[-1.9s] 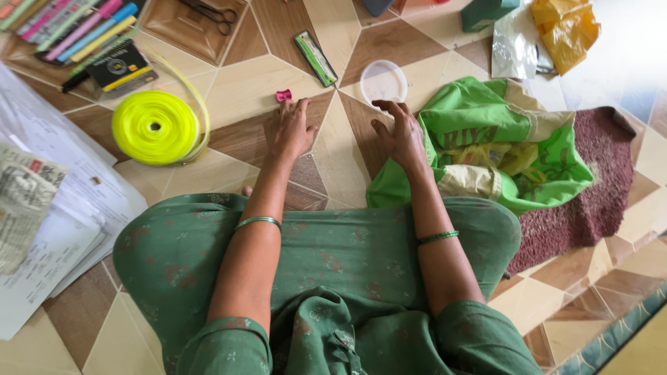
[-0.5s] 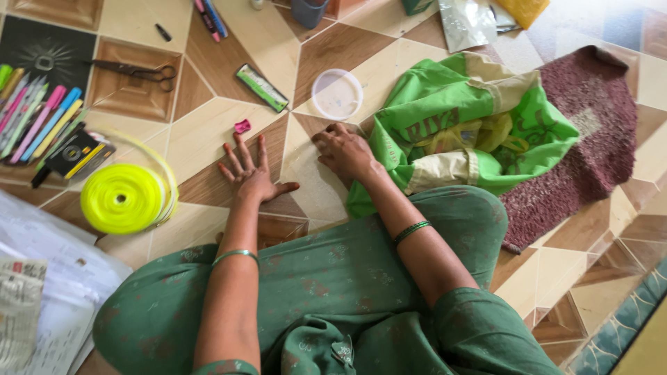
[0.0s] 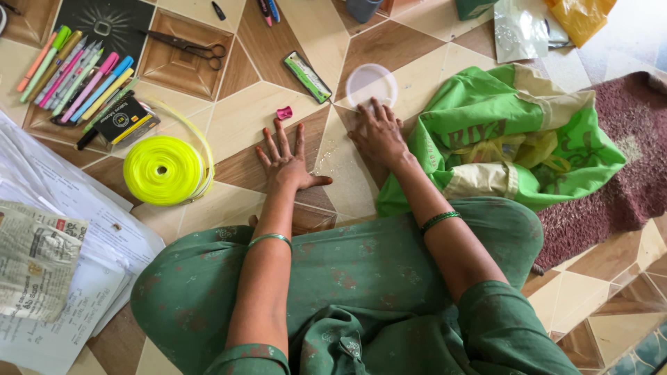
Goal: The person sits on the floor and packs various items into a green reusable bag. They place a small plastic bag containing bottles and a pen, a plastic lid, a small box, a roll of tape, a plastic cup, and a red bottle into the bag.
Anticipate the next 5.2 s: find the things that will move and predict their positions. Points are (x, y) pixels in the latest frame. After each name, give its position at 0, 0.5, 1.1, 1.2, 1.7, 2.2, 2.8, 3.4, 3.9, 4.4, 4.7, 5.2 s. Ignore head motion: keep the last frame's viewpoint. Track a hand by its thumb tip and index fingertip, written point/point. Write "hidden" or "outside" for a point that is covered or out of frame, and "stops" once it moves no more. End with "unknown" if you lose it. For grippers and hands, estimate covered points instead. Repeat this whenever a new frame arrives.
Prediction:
flat green and black packet: (307, 77) (307, 77) (307, 77) (296, 88) (305, 96) (330, 144) (342, 145) (346, 137) (339, 144) (426, 96) (515, 102) (480, 110)
small pink sharpener: (283, 112) (283, 112) (283, 112) (283, 112) (283, 112) (283, 112) (272, 113) (315, 137) (336, 149) (423, 107) (511, 111) (486, 120)
round clear plastic lid: (371, 87) (372, 105) (345, 95) stops
green reusable bag: (505, 141) (505, 141) (505, 141) (505, 141) (505, 141) (505, 141) (505, 141) (505, 141) (505, 141) (505, 141) (489, 145) (494, 129)
left hand: (332, 184)/(298, 121) (328, 184)/(294, 121) (326, 183)/(293, 121) (326, 184)/(292, 122) (324, 184)/(290, 121) (313, 157)/(294, 120) (277, 128)/(274, 106) (307, 136)/(317, 133) (335, 148)/(333, 141) (371, 172)/(350, 156) (421, 177)/(395, 162) (416, 115)/(412, 89)
right hand: (348, 135)/(358, 104) (359, 100)/(362, 95) (310, 115)/(308, 105) (308, 115)/(309, 105) (307, 119)/(310, 102) (345, 169)/(345, 135) (350, 166)/(340, 147) (346, 153)/(343, 138) (340, 152)/(336, 145) (428, 112)/(427, 101) (524, 115)/(526, 102) (489, 121)/(498, 106)

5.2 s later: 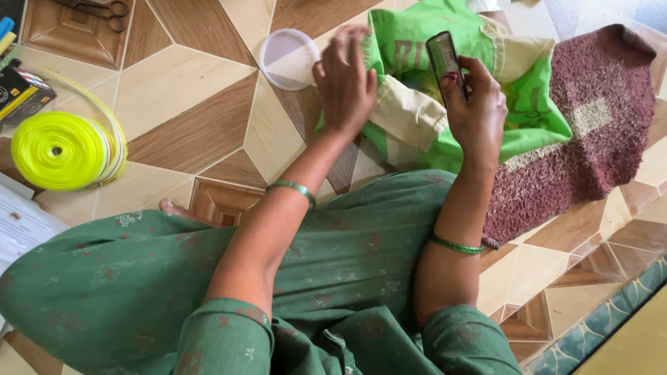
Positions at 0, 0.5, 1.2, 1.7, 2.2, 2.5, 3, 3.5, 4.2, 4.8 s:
flat green and black packet: (446, 68) (430, 96) hidden hidden hidden (482, 50) (416, 89) (416, 89) (416, 89) hidden
small pink sharpener: (450, 79) (444, 103) hidden hidden hidden hidden (419, 84) (419, 84) (419, 84) hidden
round clear plastic lid: (290, 59) (290, 59) (290, 59) (290, 59) (290, 59) (290, 59) (290, 59) (290, 59) (276, 40) (428, 82)
green reusable bag: (459, 89) (445, 90) (447, 85) (442, 87) (428, 97) (431, 93) (435, 82) (449, 84) stops
small yellow plastic bag of bottles: (445, 120) (445, 120) (445, 120) (452, 103) (457, 90) (460, 83) (469, 65) (482, 81) stops
left hand: (373, 75)/(364, 44) (388, 142)/(389, 141) (360, 106)/(376, 55) (344, 99)/(384, 58) (347, 98)/(374, 71) (356, 100)/(367, 84) (329, 147)/(343, 108) (303, 159)/(325, 136) (304, 156)/(323, 137) (301, 161)/(324, 149)
right hand: (449, 80)/(461, 62) (438, 107)/(442, 93) (401, 133)/(394, 117) (465, 108)/(469, 88) (464, 102)/(467, 92) (485, 70)/(498, 60) (429, 87)/(441, 69) (303, 91)/(297, 83) (292, 46)/(298, 40) (405, 113)/(414, 101)

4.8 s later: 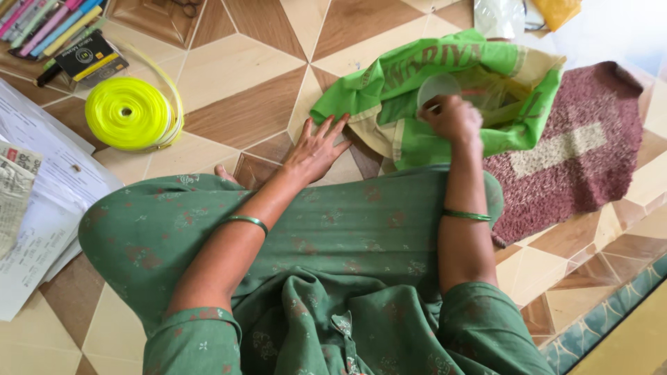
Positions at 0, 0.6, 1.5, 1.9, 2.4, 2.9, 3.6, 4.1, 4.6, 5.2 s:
round clear plastic lid: (438, 96) (439, 115) stops
metal scissors: outside outside outside outside (216, 3) (240, 43) (214, 44) stops
left hand: (329, 147)/(350, 139) (323, 144)/(340, 134) (304, 133)/(310, 102) (258, 44)/(237, 9) (269, 55)/(241, 8) (294, 93)/(264, 52) (299, 147)/(263, 119) (338, 147)/(303, 111) (342, 142)/(310, 109) (348, 102)/(319, 74)
right hand: (422, 114)/(429, 106) (362, 115)/(363, 103) (306, 140)/(302, 102) (292, 127)/(298, 91) (294, 121)/(298, 86) (301, 132)/(308, 96) (312, 164)/(321, 125) (328, 189)/(331, 152) (327, 170)/(334, 143) (318, 134)/(324, 134)

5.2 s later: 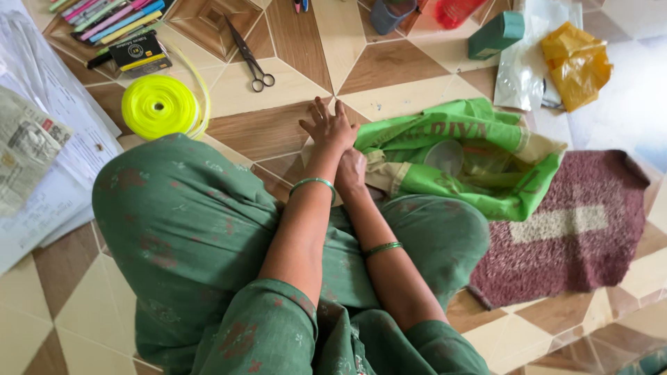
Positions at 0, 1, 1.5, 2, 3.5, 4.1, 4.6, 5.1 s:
left hand: (358, 126)/(336, 98) (299, 4)/(279, 10) outside outside (265, 21)/(260, 7) (275, 71)/(285, 37) (333, 38)/(335, 16) (323, 21)/(321, 14)
right hand: (327, 151)/(332, 152) (307, 100)/(317, 80) stops

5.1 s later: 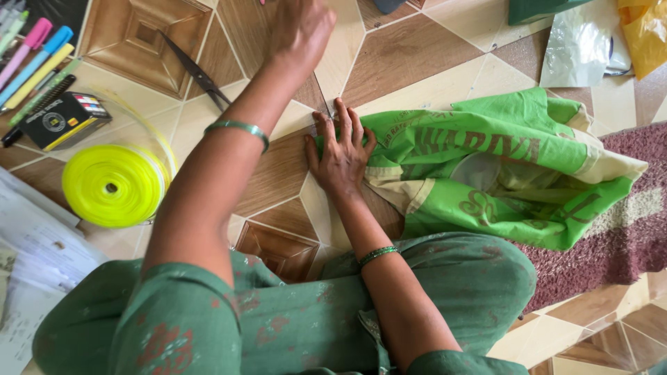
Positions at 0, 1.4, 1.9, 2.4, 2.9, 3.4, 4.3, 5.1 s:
small white bottle with blue cap: hidden (322, 204) (389, 192) (374, 190) (414, 195) (470, 192) hidden (472, 204)
small yellow plastic bag of bottles: (529, 180) (529, 180) (529, 180) (529, 180) (529, 180) (529, 180) (528, 183) (425, 225)
left hand: (323, 12)/outside (331, 171)/(312, 171) (367, 182)/(372, 171) (365, 172)/(357, 155) (376, 174)/(372, 147) (385, 199)/(388, 169) (388, 198)/(391, 168) (340, 176)/(341, 156)
right hand: (310, 137)/(321, 113) (314, 213)/(320, 180) (373, 199)/(381, 166) (368, 197)/(368, 161) (407, 195)/(410, 165) (459, 194)/(464, 173) (545, 169)/(557, 166) (440, 194)/(452, 181)

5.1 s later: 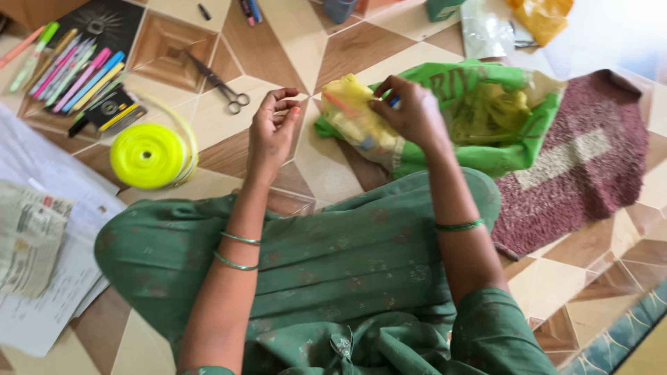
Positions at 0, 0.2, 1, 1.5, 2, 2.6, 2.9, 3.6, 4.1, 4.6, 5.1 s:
small white bottle with blue cap: (394, 102) (369, 110) (361, 118) (356, 123) (359, 120) (364, 117) (326, 116) (295, 118) (301, 129) hidden hidden
small yellow plastic bag of bottles: (356, 112) (329, 125) (306, 128) (303, 121) (300, 123) (303, 119) (289, 124) (285, 120) (294, 125) (290, 130) (304, 134)
left hand: (299, 109)/(297, 95) (310, 124)/(310, 113) (297, 134)/(296, 134) (290, 134)/(284, 118) (287, 134)/(294, 130) (285, 119)/(270, 106) (279, 112)/(265, 104) (264, 105)/(254, 77) (276, 152)/(243, 106) (285, 117)/(290, 130) (328, 167)/(320, 140)
right hand: (371, 104)/(380, 96) (351, 109)/(350, 105) (314, 136)/(318, 127) (335, 121)/(338, 114) (312, 149)/(314, 139) (362, 111)/(359, 88) (338, 107)/(329, 100) (307, 143)/(301, 125) (337, 139)/(331, 132) (315, 159)/(319, 148) (316, 139)/(324, 136)

